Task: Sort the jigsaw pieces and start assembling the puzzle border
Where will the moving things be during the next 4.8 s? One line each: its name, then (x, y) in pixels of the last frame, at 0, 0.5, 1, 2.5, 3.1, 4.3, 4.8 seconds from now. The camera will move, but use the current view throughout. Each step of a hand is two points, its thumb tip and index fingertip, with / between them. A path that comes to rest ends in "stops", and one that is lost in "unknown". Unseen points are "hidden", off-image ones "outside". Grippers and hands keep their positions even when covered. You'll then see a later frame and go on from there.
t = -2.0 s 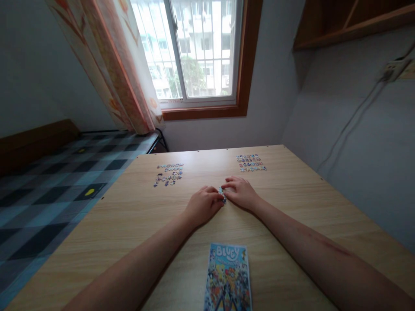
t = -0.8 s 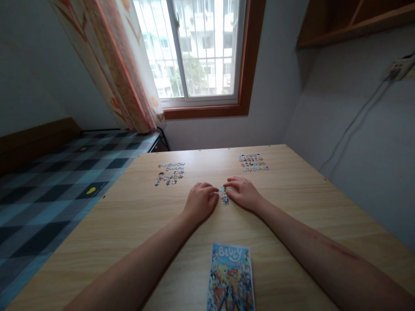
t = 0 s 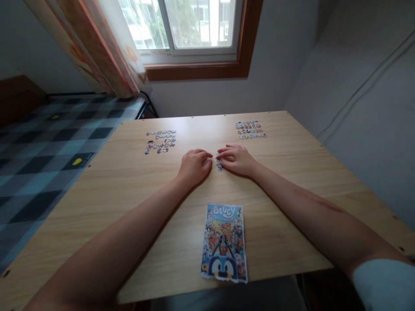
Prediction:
left hand: (210, 160)/(213, 159) (210, 160)/(213, 160) (207, 164)/(211, 162) (203, 166)/(204, 162) (204, 166)/(209, 158) unknown

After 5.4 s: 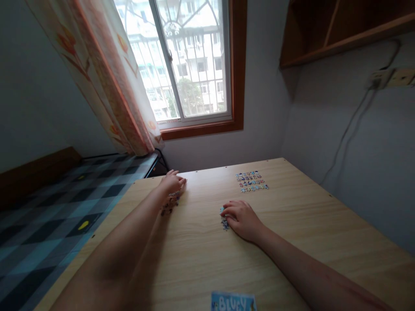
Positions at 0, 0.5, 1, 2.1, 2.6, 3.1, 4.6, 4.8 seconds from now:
small multicolored jigsaw piece: (185, 181) (215, 215) (220, 234) (227, 233) stops
left hand: (185, 181)/(184, 183) (213, 219)/(215, 218) (213, 233)/(220, 232) (223, 233)/(226, 233) (223, 233)/(227, 235) (224, 234)/(227, 235) (225, 230)/(227, 231) (226, 229)/(228, 231)
right hand: (228, 218)/(220, 218) (228, 218)/(220, 218) (227, 219)/(222, 218) (226, 222)/(222, 218) (227, 222)/(222, 218) (226, 222)/(222, 218) (227, 222)/(224, 209) (227, 222)/(223, 209)

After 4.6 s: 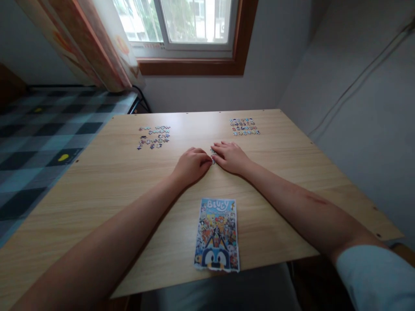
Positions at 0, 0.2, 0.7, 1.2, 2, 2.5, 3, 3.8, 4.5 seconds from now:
left hand: (211, 162)/(212, 164) (211, 162)/(213, 164) (205, 158)/(211, 160) (206, 162)/(208, 152) unknown
right hand: (213, 157)/(210, 148) (213, 157)/(210, 148) (220, 148)/(216, 141) (218, 152)/(215, 143) (218, 153)/(214, 146) stops

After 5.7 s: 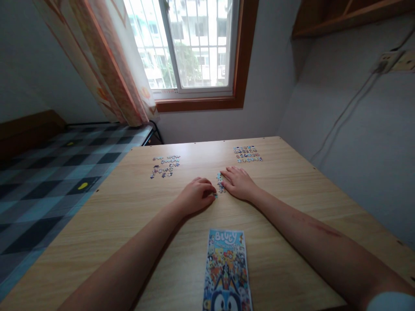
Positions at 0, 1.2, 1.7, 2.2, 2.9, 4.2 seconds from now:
left hand: (213, 197)/(217, 195) (221, 196)/(225, 193) (221, 195)/(226, 194) (218, 192)/(223, 190) (211, 186)/(215, 184) (213, 192)/(213, 181)

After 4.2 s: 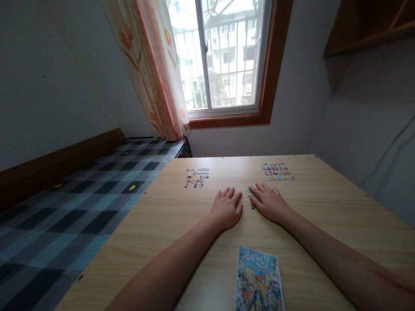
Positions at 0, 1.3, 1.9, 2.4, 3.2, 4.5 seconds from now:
left hand: (242, 206)/(241, 194) (190, 185)/(189, 178) (190, 198)/(189, 188) (205, 230)/(206, 211) (237, 200)/(241, 202) (244, 209)/(248, 208)
right hand: (252, 198)/(249, 188) (251, 198)/(248, 189) (251, 198)/(249, 189) (250, 198)/(248, 188) (254, 189)/(248, 185) (249, 200)/(247, 189)

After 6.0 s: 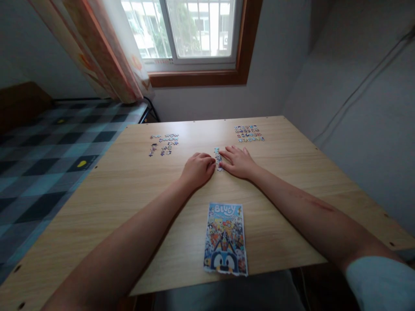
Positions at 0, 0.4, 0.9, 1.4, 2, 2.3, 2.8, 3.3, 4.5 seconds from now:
small dark blue jigsaw piece: hidden (151, 152) (151, 152) (151, 152) (151, 152) (140, 154) (140, 165) (197, 171) (217, 173)
left hand: (215, 165)/(217, 164) (215, 163)/(216, 164) (212, 167)/(214, 162) (212, 170)/(212, 159) (134, 154)/(140, 148) (142, 156)/(146, 153) (139, 166)/(134, 164) (193, 174)/(197, 172) (214, 173)/(214, 175)

